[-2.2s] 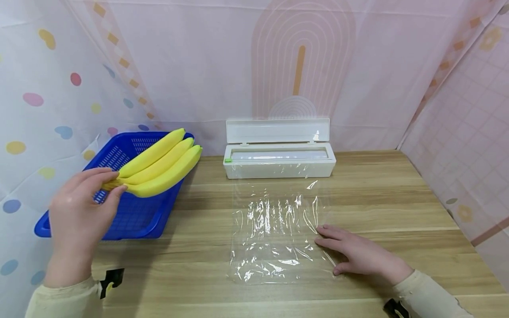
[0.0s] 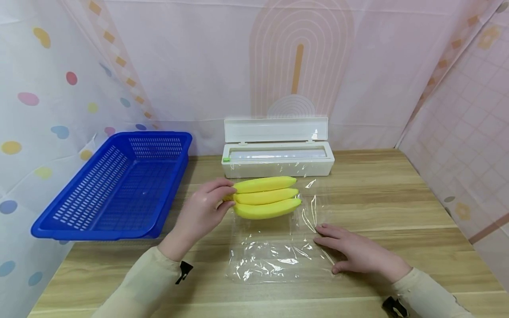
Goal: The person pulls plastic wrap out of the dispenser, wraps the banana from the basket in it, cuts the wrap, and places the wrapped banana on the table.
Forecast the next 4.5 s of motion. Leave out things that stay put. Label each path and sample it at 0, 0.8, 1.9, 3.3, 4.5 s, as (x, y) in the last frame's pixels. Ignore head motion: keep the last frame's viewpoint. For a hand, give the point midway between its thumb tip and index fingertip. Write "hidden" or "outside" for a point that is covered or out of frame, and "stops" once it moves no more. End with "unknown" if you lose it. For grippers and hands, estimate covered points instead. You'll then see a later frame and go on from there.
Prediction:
bunch of yellow bananas: (266, 197) (283, 203) (287, 207) stops
left hand: (223, 196) (243, 198) (248, 201) (252, 201) (239, 200)

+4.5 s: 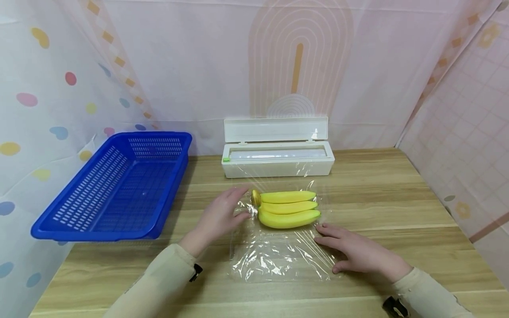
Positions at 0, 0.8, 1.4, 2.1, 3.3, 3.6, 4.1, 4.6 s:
clear plastic wrap sheet: (281, 231) (281, 231) (281, 231) (281, 231) (282, 229) (283, 229) (284, 226) (285, 220)
left hand: (239, 200) (229, 207) (227, 209) (221, 246) (219, 271) (220, 269) (218, 257) (218, 240)
right hand: (310, 252) (310, 252) (314, 253) (321, 261) (329, 268) (329, 267) (332, 261) (332, 246)

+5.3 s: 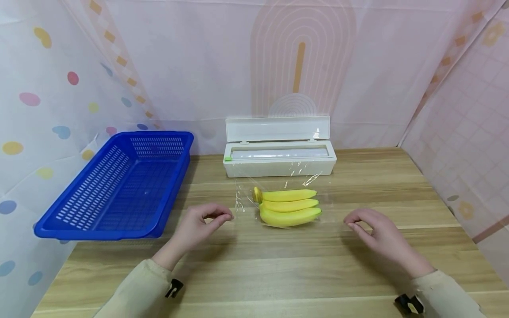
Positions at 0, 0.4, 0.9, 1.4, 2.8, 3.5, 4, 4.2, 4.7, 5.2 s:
clear plastic wrap sheet: (287, 210) (287, 207) (287, 204) (287, 202) (287, 200) stops
left hand: (220, 216) (224, 209) (225, 200) (227, 193) (232, 183) (231, 186) (232, 189) stops
right hand: (334, 223) (334, 214) (334, 207) (330, 200) (322, 196) (314, 200) stops

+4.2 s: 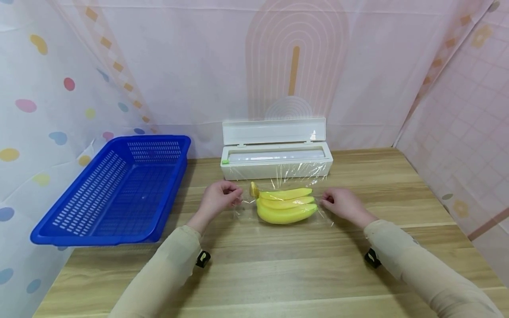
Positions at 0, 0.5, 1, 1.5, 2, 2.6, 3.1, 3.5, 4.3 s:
left hand: (230, 192) (230, 191) (233, 192) (234, 193) (232, 195) (222, 185) (245, 200) (249, 202) (251, 200)
right hand: (310, 203) (311, 201) (311, 201) (311, 201) (310, 201) (314, 197) (320, 192) (306, 205) (290, 214)

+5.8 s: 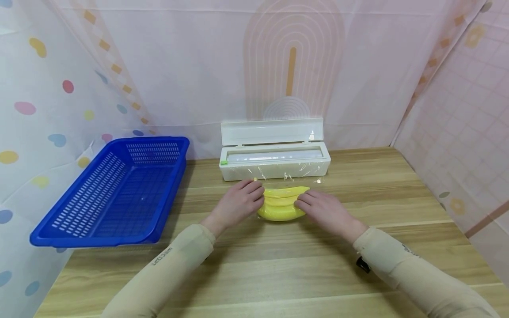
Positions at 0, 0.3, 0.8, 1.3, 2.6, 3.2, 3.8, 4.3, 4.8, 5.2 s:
bunch of yellow bananas: (282, 203) (281, 203) (282, 201) (282, 199) (281, 187) stops
clear plastic wrap sheet: (282, 197) (281, 197) (281, 194) (280, 193) (277, 186) stops
left hand: (246, 196) (246, 195) (246, 194) (244, 193) (243, 180) stops
right hand: (289, 207) (288, 206) (288, 206) (290, 201) (289, 176) (289, 169) (289, 167) (288, 166) (288, 164) (286, 168)

